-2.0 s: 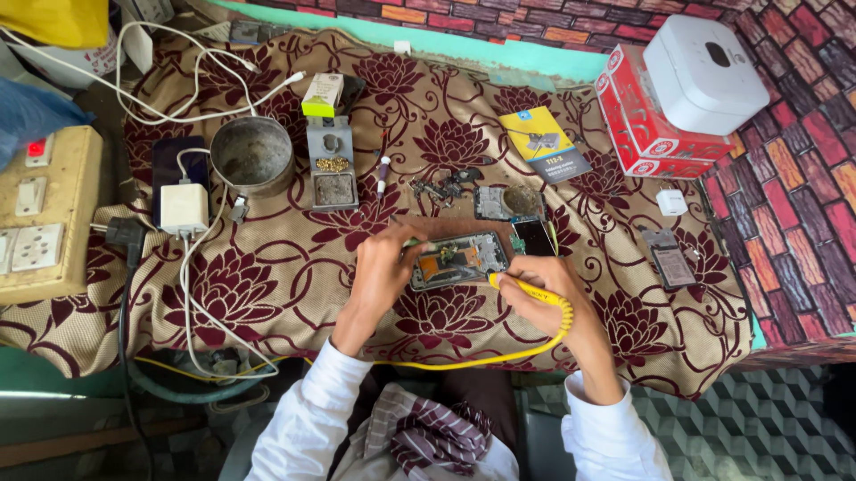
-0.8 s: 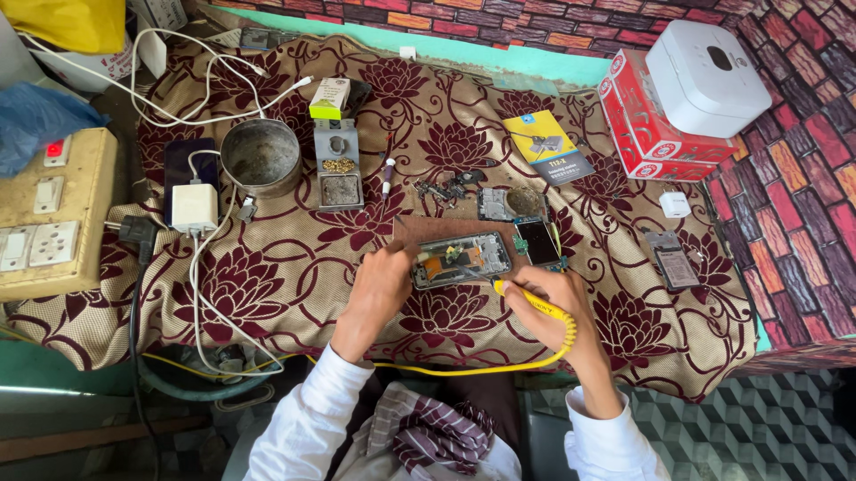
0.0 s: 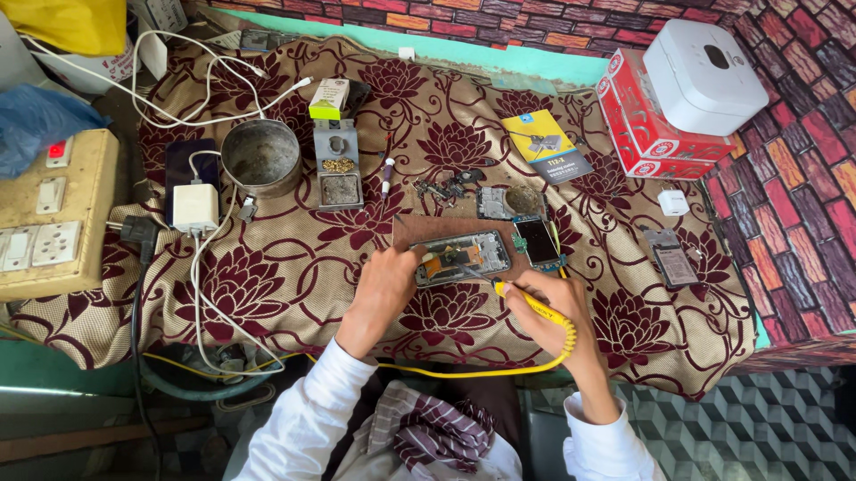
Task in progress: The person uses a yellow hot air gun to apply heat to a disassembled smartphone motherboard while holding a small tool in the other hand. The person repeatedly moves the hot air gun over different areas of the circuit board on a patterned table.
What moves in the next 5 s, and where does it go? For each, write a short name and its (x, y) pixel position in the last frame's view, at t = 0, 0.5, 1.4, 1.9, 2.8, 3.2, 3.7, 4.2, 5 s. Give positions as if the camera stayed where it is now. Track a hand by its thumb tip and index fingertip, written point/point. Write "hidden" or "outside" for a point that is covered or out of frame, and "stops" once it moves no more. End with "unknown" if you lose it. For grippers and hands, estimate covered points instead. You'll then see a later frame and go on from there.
yellow soldering iron: (528, 299) (526, 292) (523, 272) (525, 276) (529, 294) (535, 292) (521, 282) (534, 305) (525, 298)
left hand: (404, 271)/(421, 250) (401, 268)/(420, 250) (419, 255)/(420, 256) (420, 257)/(421, 259) (407, 255)/(420, 237) (410, 262)/(416, 250) (403, 282)/(416, 256) (403, 277)/(416, 259) (413, 276)/(430, 263)
right hand: (507, 288)/(517, 298) (506, 283)/(518, 294) (495, 271)/(513, 282) (502, 269)/(516, 281) (507, 287)/(515, 292) (515, 283)/(520, 287) (499, 274)/(504, 277) (516, 298)/(517, 300) (503, 290)/(516, 299)

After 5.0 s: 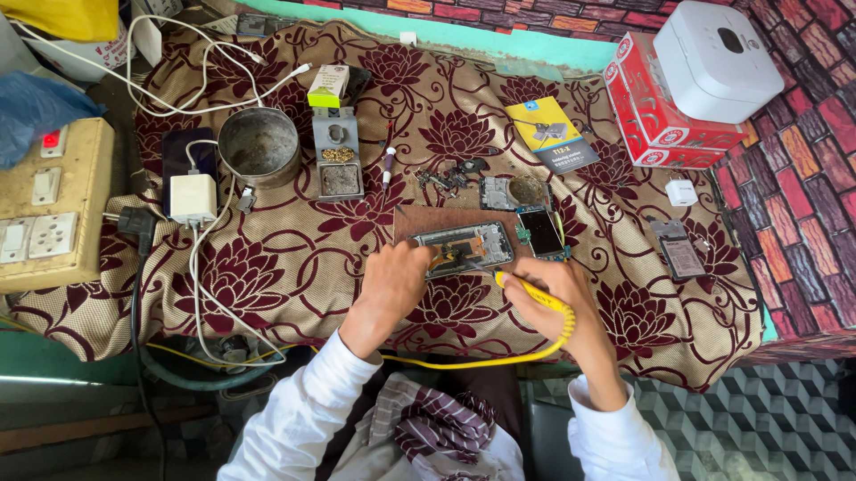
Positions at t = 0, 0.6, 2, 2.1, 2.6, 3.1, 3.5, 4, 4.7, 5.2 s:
yellow soldering iron: (528, 290) (528, 281) (550, 258) (552, 255) (553, 261) (560, 255) (556, 259) (562, 254) stops
right hand: (506, 281)/(519, 291) (505, 273)/(514, 278) (529, 253)/(532, 269) (533, 248)/(535, 267) (530, 264)/(534, 271) (539, 248)/(539, 264) (535, 261)/(536, 268) (541, 249)/(542, 264) (542, 264)/(538, 265) (548, 250)/(543, 264)

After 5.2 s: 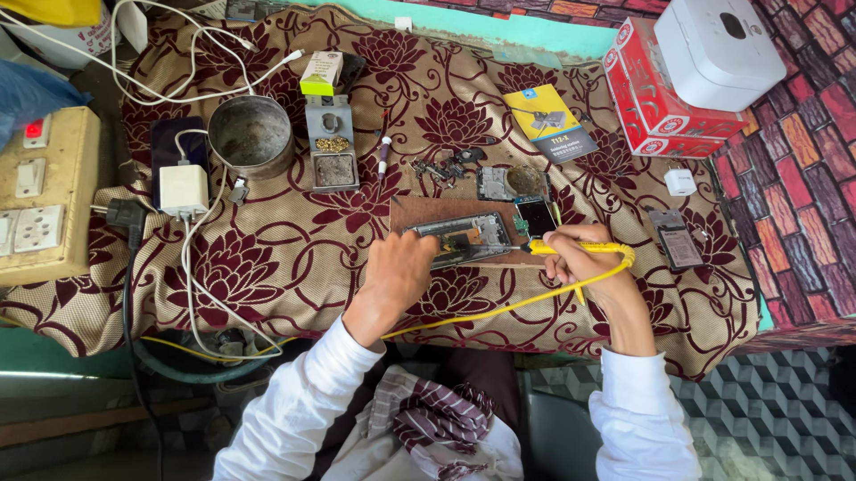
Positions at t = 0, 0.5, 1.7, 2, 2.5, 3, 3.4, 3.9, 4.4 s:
yellow soldering iron: (566, 247) (562, 252) (591, 199) (579, 197) (582, 200) (583, 248) (560, 291) (543, 300) (522, 305)
right hand: (548, 240)/(542, 254) (541, 257)/(536, 257) (579, 187)/(574, 194) (564, 188)/(563, 195) (568, 189)/(565, 192) (569, 239)/(563, 242) (542, 284)/(536, 282) (525, 292)/(523, 289) (505, 299)/(507, 288)

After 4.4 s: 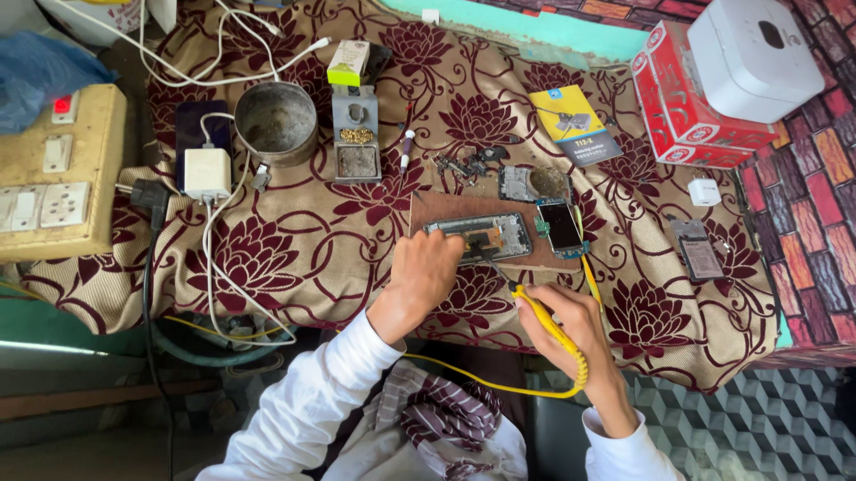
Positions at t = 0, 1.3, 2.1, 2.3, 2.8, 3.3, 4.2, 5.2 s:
yellow soldering iron: (539, 311) (540, 315) (553, 301) (562, 293) (555, 297) (572, 276) (580, 267) (580, 270)
right hand: (522, 304)/(524, 293) (524, 300)/(531, 308) (536, 288)/(538, 301) (545, 279)/(545, 297) (535, 293)/(535, 290) (553, 268)/(550, 281) (559, 257)/(554, 270) (557, 270)/(553, 269)

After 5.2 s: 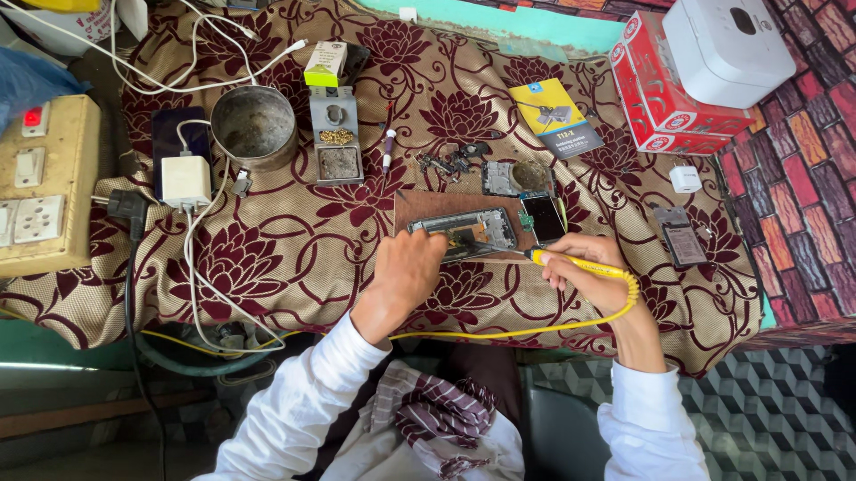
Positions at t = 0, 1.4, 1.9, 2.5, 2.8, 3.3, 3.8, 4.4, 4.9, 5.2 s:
yellow soldering iron: (568, 262) (570, 261) (571, 261) (571, 272) (571, 283) (549, 296) (548, 295) (530, 298) stops
thin metal tweezers: (409, 212) (409, 213) (408, 214) (411, 215) (388, 218) (388, 219) (427, 251) (432, 253) stops
left hand: (430, 253)/(431, 254) (429, 253)/(433, 248) (429, 254)/(433, 248) (433, 255)/(439, 251) (414, 250)/(424, 232) (411, 247)/(427, 225) (406, 260)/(419, 238) (415, 273)/(428, 242) (417, 276)/(420, 256) (417, 278)/(429, 253)
right hand: (546, 262)/(542, 262) (548, 258)/(544, 264) (552, 253)/(545, 265) (554, 264)/(547, 267) (553, 276)/(547, 276) (529, 286)/(528, 288) (529, 285)/(526, 286) (515, 288)/(519, 283) stops

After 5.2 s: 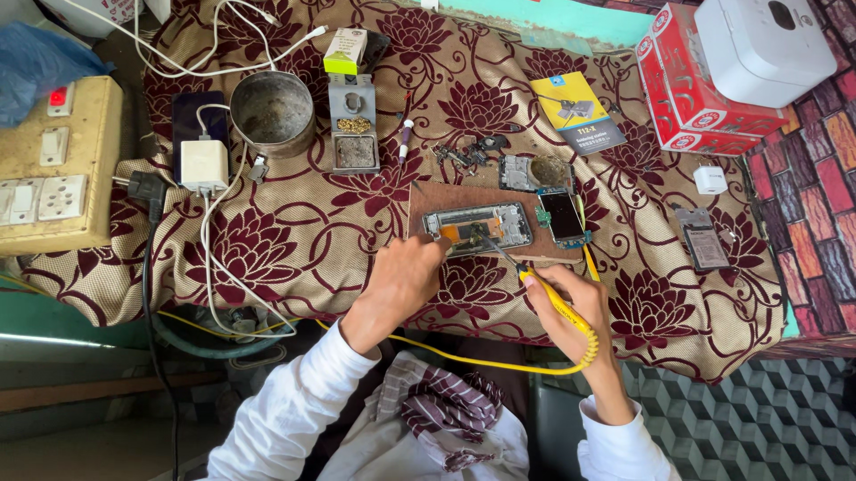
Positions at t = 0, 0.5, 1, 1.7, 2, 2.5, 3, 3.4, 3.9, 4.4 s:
yellow soldering iron: (546, 293) (553, 270) (549, 263) (550, 258) (548, 258) (547, 252) (551, 253) (548, 254) (547, 259) (550, 273)
left hand: (428, 269)/(442, 244) (438, 269)/(452, 239) (442, 270)/(456, 244) (446, 271)/(456, 253) stops
right hand: (530, 281)/(533, 278) (535, 263)/(536, 272) (528, 264)/(529, 264) (526, 254)/(528, 256) (526, 256)/(527, 256) (521, 245)/(532, 254) (527, 248)/(532, 260) (522, 249)/(529, 259) (525, 245)/(546, 268) (530, 279)/(532, 259)

